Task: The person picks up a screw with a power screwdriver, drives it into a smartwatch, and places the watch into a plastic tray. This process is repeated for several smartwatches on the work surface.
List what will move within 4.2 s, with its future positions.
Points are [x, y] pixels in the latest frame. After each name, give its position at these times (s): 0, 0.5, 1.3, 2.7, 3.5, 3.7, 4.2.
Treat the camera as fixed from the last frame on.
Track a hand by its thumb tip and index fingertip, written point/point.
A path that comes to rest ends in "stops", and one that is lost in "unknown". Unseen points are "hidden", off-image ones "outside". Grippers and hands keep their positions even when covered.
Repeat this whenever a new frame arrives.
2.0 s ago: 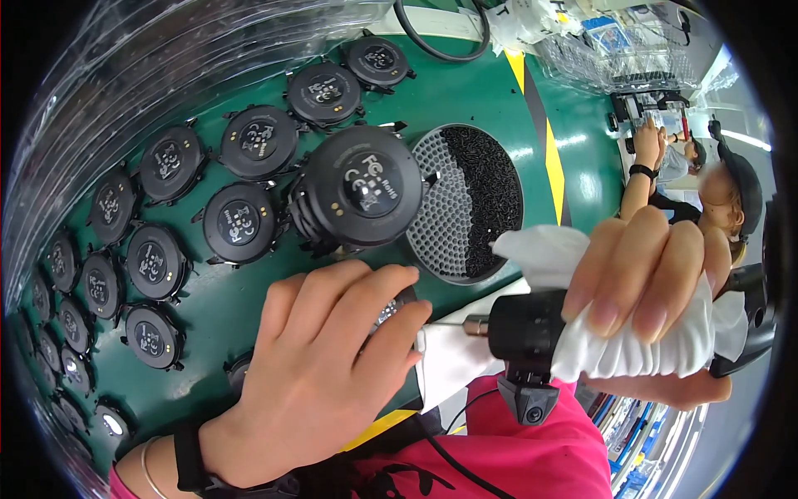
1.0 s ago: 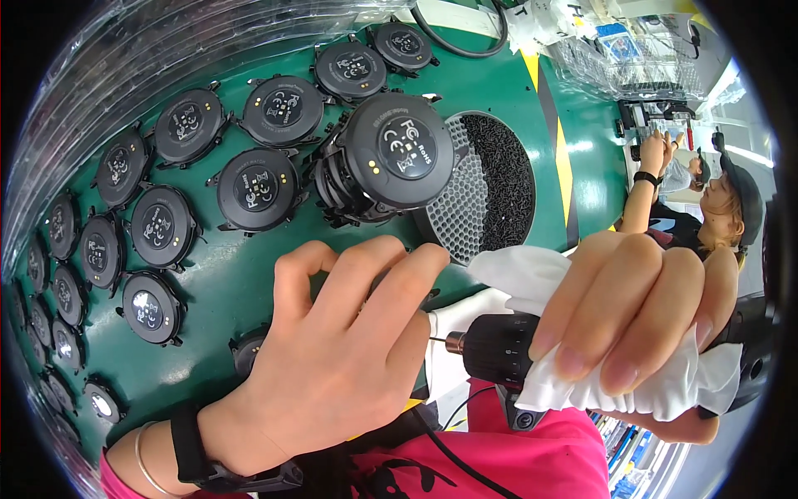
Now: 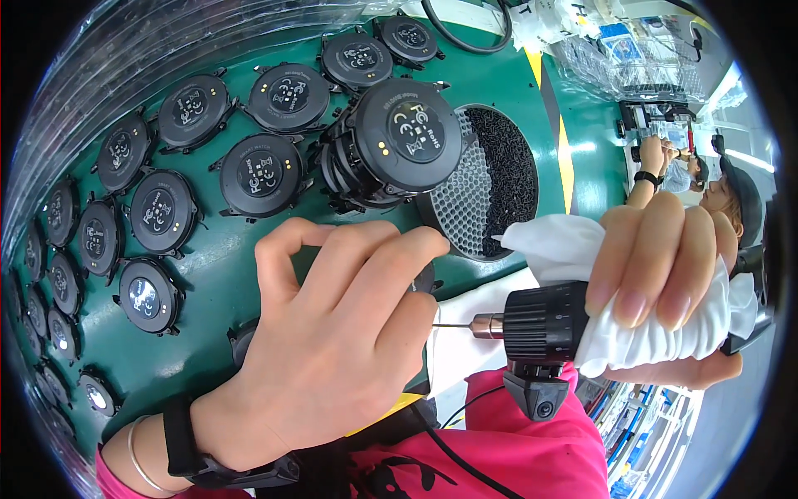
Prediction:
power screwdriver wrapped in white cloth: [620, 322] [620, 324] [614, 324] [597, 321] [630, 277] [628, 279] [629, 286]
left hand: [390, 326]/[404, 317] [393, 327]/[407, 320] [391, 325]/[406, 317] [396, 321]/[402, 290] [410, 349]/[420, 331] [401, 338]/[407, 334] [402, 340]/[409, 339]
right hand: [724, 396]/[714, 265] [720, 398]/[714, 266] [721, 404]/[713, 269] [673, 421]/[575, 346] [736, 318]/[694, 227] [731, 336]/[698, 235] [729, 347]/[704, 237]

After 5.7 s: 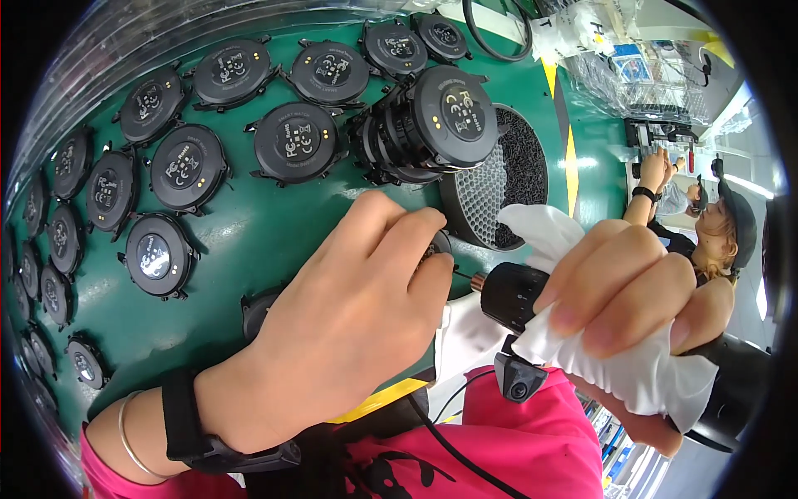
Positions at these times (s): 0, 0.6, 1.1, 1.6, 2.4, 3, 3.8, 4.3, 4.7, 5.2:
power screwdriver wrapped in white cloth: [611, 339] [677, 284] [669, 291] [661, 259] [660, 245] [637, 240] [640, 226] [640, 232] [639, 234] [637, 239]
stack of black smartwatches: [433, 125] [436, 147] hidden hidden [426, 78] hidden hidden hidden hidden hidden
left hand: [404, 299]/[440, 264] [448, 194]/[547, 76] [387, 163]/[444, 118] [383, 149]/[453, 107] [400, 94]/outside unknown
right hand: [662, 447]/[681, 291] [673, 396]/[647, 236] [652, 403]/[624, 238] [664, 349]/[603, 201] [672, 329]/[604, 194] [653, 314]/[588, 203] [675, 294]/[598, 197] [670, 307]/[597, 201] [664, 316]/[597, 202] [667, 313]/[594, 203]

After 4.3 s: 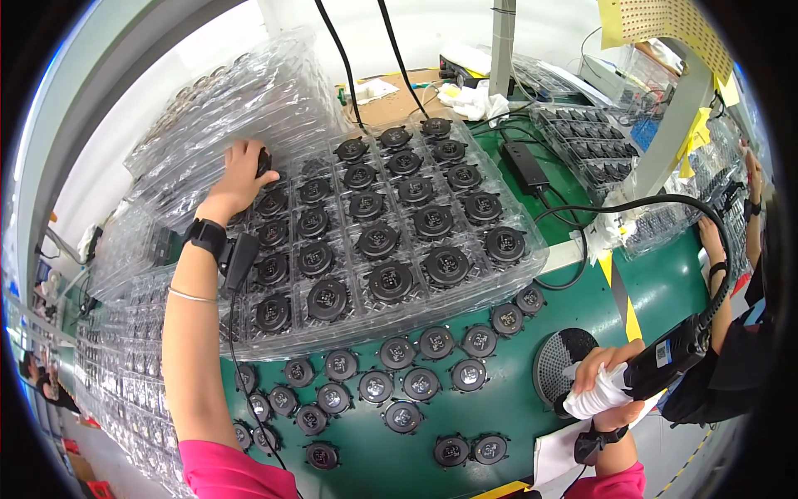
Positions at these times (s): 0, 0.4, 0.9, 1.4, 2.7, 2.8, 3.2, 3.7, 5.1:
stack of black smartwatches: [262, 162] [271, 167] [267, 170] [229, 242] hidden hidden hidden hidden hidden
black round smartwatch: [530, 299] [530, 299] [530, 299] [530, 299] hidden hidden [508, 358] [514, 382] [518, 375]
black round smartwatch: [479, 341] [479, 341] [479, 341] [479, 341] [466, 333] [466, 332] [439, 394] [445, 402] [445, 402]
left hand: [271, 172]/[252, 142] [274, 184]/[263, 152] [272, 175]/[256, 158] [230, 260]/[238, 233] [524, 348]/[536, 301] [527, 343]/[538, 298] [500, 413]/[513, 362] [259, 433]/[234, 404] [497, 415]/[514, 379]
right hand: [642, 409]/[613, 364] [639, 415]/[613, 364] [641, 413]/[611, 366] [640, 410]/[611, 360] [632, 430]/[596, 366] [634, 431]/[599, 367] [636, 444]/[603, 373] [642, 435]/[603, 369] [641, 430]/[617, 338]

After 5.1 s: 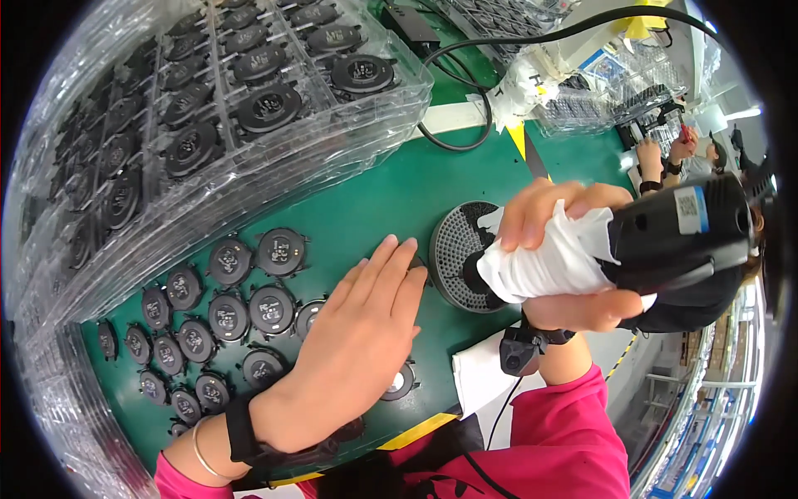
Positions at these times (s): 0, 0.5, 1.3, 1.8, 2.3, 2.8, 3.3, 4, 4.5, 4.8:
power screwdriver wrapped in white cloth: [605, 249] [576, 257] [547, 289] [526, 303] [536, 300] [519, 299] [542, 288] [559, 265] [568, 290] [529, 301]
black round smartwatch: [411, 268] [417, 306] [415, 309] [409, 308] [411, 312] [405, 310] [414, 312] [430, 304] [427, 304] [421, 308]
left hand: [398, 330]/[413, 276] [402, 350]/[421, 306] [409, 348]/[430, 308] [412, 348]/[432, 308] [414, 349]/[432, 316] [413, 348]/[437, 312] [413, 347]/[438, 314] [413, 353]/[443, 302] [411, 352]/[435, 311] [410, 352]/[431, 315]
right hand: [633, 353]/[571, 204] [665, 356]/[595, 201] [634, 421]/[591, 228] [607, 458]/[541, 254] [614, 430]/[564, 242] [613, 442]/[532, 287] [636, 411]/[549, 242] [660, 390]/[607, 228] [623, 421]/[632, 255] [579, 444]/[565, 271]

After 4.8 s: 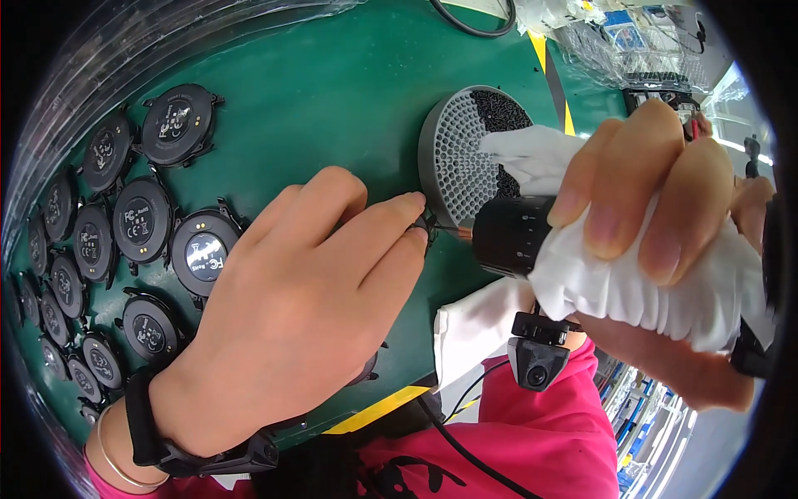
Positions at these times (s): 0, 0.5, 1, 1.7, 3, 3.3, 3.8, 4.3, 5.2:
power screwdriver wrapped in white cloth: [623, 262] [635, 266] [645, 198] [645, 194] [631, 263] [658, 208] [644, 198] [644, 243] [655, 204]
black round smartwatch: [405, 235] [398, 237] [408, 229] [431, 213] [402, 228] [395, 226] [392, 220] [391, 218] [383, 188]
left hand: [363, 296]/[402, 244] [380, 304]/[403, 253] [384, 283]/[433, 225] [396, 258]/[442, 220] [367, 277]/[407, 237] [366, 275]/[409, 239] [357, 269]/[411, 223] [359, 265]/[408, 217] [355, 247]/[402, 175]

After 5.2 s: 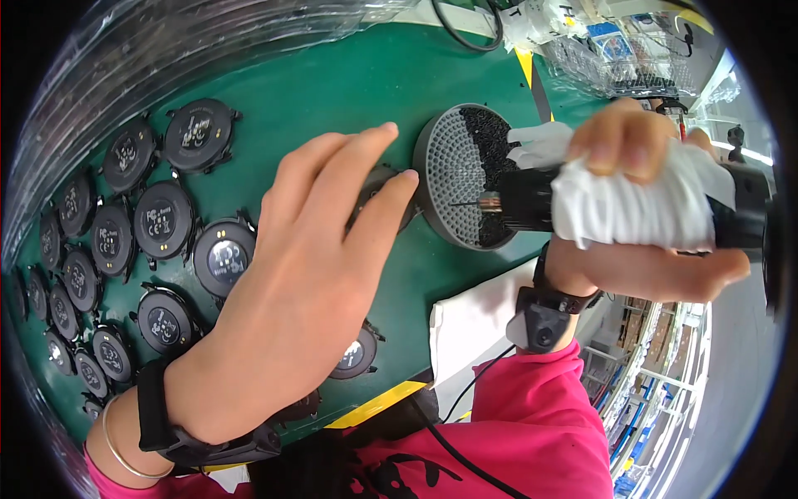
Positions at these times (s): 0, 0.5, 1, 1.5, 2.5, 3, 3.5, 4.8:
power screwdriver wrapped in white cloth: [630, 203] [635, 187] [624, 195] [621, 202] [623, 247] [605, 272] [628, 221] [618, 251]
black round smartwatch: [384, 200] [360, 186] stops
black round smartwatch: [352, 353] [367, 288] [405, 264] [408, 265] [411, 264] [410, 262] [384, 254] [389, 254]
left hand: [359, 253]/[402, 187] [339, 335]/[351, 279] [380, 316]/[421, 267] [384, 312]/[419, 266] [386, 315]/[421, 269] [389, 314]/[410, 278] [375, 310]/[402, 261] [370, 315]/[401, 256]
right hand: [725, 317]/[713, 147] [727, 307]/[688, 119] [722, 329]/[689, 122] [717, 334]/[693, 120] [699, 388]/[712, 173] [672, 457]/[735, 213] [719, 344]/[712, 161] [701, 415]/[729, 180]

